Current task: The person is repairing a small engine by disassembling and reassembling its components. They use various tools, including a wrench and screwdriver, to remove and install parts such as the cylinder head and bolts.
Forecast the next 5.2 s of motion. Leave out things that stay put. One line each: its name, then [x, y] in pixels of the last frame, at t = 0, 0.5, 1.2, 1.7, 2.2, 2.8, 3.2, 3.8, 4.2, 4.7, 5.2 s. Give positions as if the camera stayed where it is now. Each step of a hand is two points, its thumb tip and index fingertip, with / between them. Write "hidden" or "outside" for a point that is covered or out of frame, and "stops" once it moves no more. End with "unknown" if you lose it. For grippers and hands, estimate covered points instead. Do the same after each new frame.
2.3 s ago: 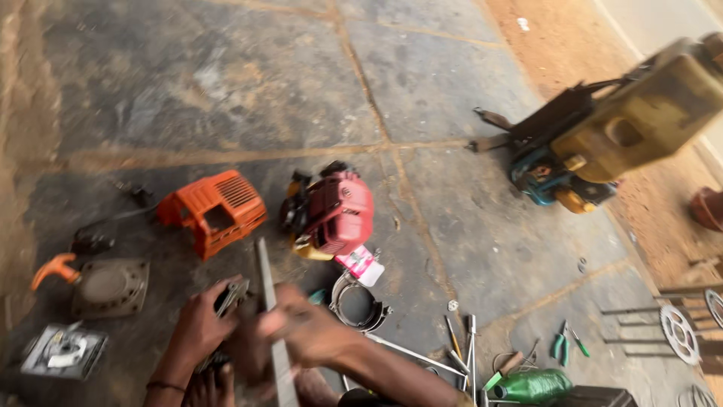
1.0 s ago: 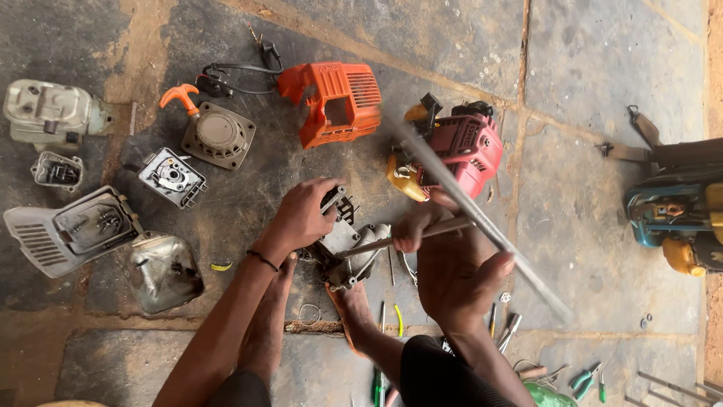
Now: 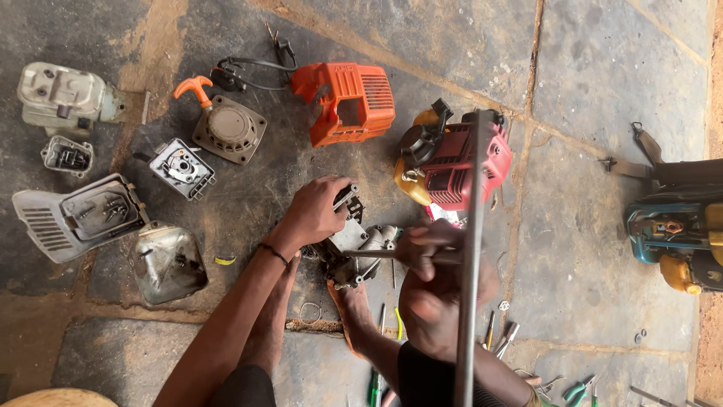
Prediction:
steel T-handle socket wrench: [435, 257] [439, 270] [426, 246] [436, 246] [398, 238] [370, 253] [502, 270] [401, 330] [372, 316] stops
grey metal engine block: [352, 237] [351, 239] [354, 238] [352, 240] [351, 239] [352, 239] [352, 241] [348, 244] [348, 230] [340, 225] [337, 225]
left hand: [344, 213]/[352, 181] [344, 211]/[352, 183] [344, 212]/[350, 181] [345, 213]/[352, 184] [345, 212]/[353, 184] [344, 214]/[353, 185] [344, 215]/[352, 186] [348, 207]/[349, 189] [342, 194]/[338, 179] [343, 188]/[340, 175] [340, 186]/[337, 174]
right hand: [440, 289]/[424, 237] [483, 216]/[440, 254] [458, 274]/[435, 225] [501, 215]/[445, 234] [469, 258]/[458, 219] [501, 262]/[471, 256] [663, 265]/[611, 283] [418, 291]/[409, 303] [399, 296]/[404, 284] [331, 247]/[342, 199] [332, 247]/[342, 202]

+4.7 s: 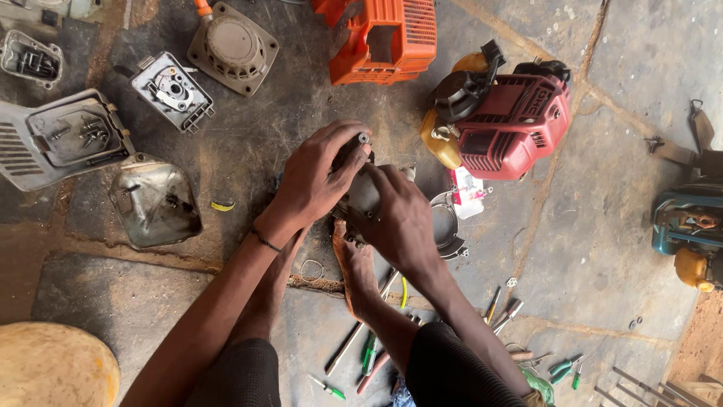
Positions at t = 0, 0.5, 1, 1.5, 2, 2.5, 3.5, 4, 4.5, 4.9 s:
right hand: [344, 215]/[364, 159] [345, 214]/[363, 162] [353, 214]/[366, 158] [379, 189]/[386, 182] [381, 193]/[386, 182] [382, 196]/[383, 180] [370, 179]/[371, 160] [351, 202]/[365, 190] [342, 202]/[352, 192] [341, 204]/[348, 187]

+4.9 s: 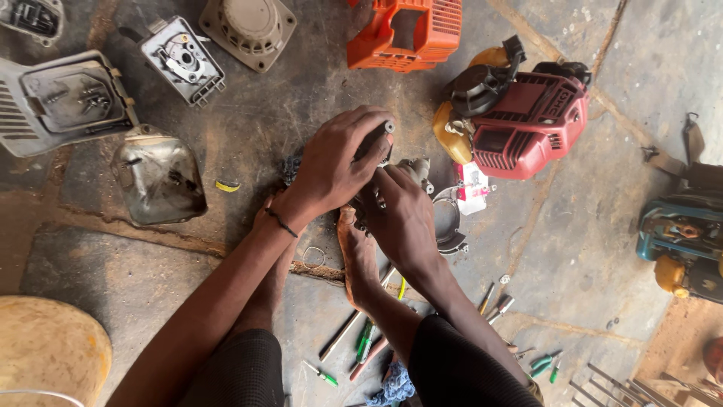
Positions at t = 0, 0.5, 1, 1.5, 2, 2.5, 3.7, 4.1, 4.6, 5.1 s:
grey metal engine block: [373, 175] [378, 183] [378, 184] [378, 183] [377, 182] [372, 181] [394, 173] [397, 173] [391, 173] [375, 161]
small square metal cover plate: [383, 182] [383, 182] [383, 182] [383, 182] [382, 183] [408, 181] [477, 212] [471, 210] [474, 210] [471, 230]
left hand: [388, 134]/[389, 117] [389, 133]/[388, 117] [389, 134]/[388, 116] [389, 135]/[388, 117] [390, 135]/[389, 119] [390, 134]/[389, 116] [390, 132]/[387, 107] [390, 143]/[391, 109] [380, 145]/[384, 117] [360, 137]/[368, 110]
right hand: [359, 194]/[369, 178] [381, 208]/[395, 197] [378, 208]/[390, 198] [383, 207]/[389, 199] [364, 205]/[389, 142] [394, 202]/[409, 153] [456, 226]/[488, 183] [453, 225]/[485, 182] [456, 223]/[489, 184] [454, 239]/[482, 208]

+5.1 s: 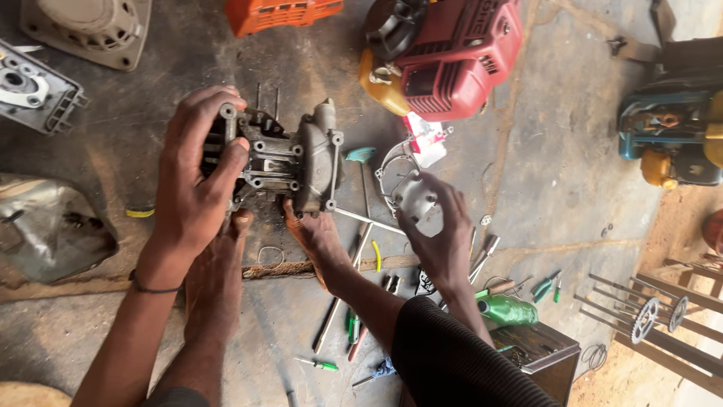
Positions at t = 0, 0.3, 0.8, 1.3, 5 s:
small square metal cover plate: [418, 202] [419, 209] [413, 182] [421, 180] [398, 180]
right hand: [401, 216]/[423, 177] [404, 220]/[426, 188] [398, 193]/[422, 161] [406, 192]/[432, 161] [414, 359]/[412, 354]

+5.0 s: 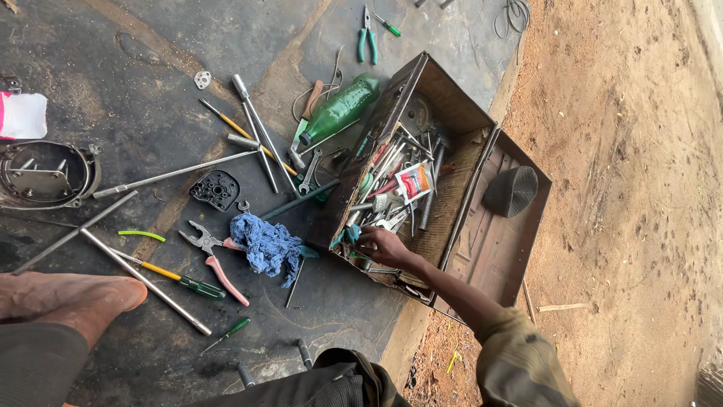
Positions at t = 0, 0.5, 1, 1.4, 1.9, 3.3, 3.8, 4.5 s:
green-handled utility knife: hidden hidden [411, 262] outside outside outside outside outside
right hand: [358, 249]/[355, 245] [392, 244]/[389, 240] [422, 275]/[413, 275] outside outside outside outside outside

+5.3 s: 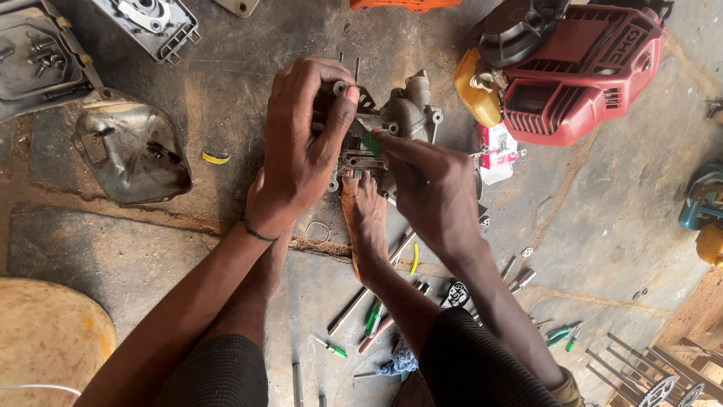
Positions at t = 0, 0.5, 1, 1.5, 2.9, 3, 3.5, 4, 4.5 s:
green-handled utility knife: [372, 142] [375, 157] [371, 145] [370, 147] [379, 160] [382, 162] [360, 160] [348, 160] [356, 155]
right hand: [389, 154]/[376, 134] [391, 162]/[374, 146] [385, 156]/[372, 132] [386, 159]/[372, 135] [365, 150]/[353, 139] [368, 153]/[355, 141] [369, 173]/[355, 156] [359, 170]/[349, 156] [363, 166]/[355, 147]

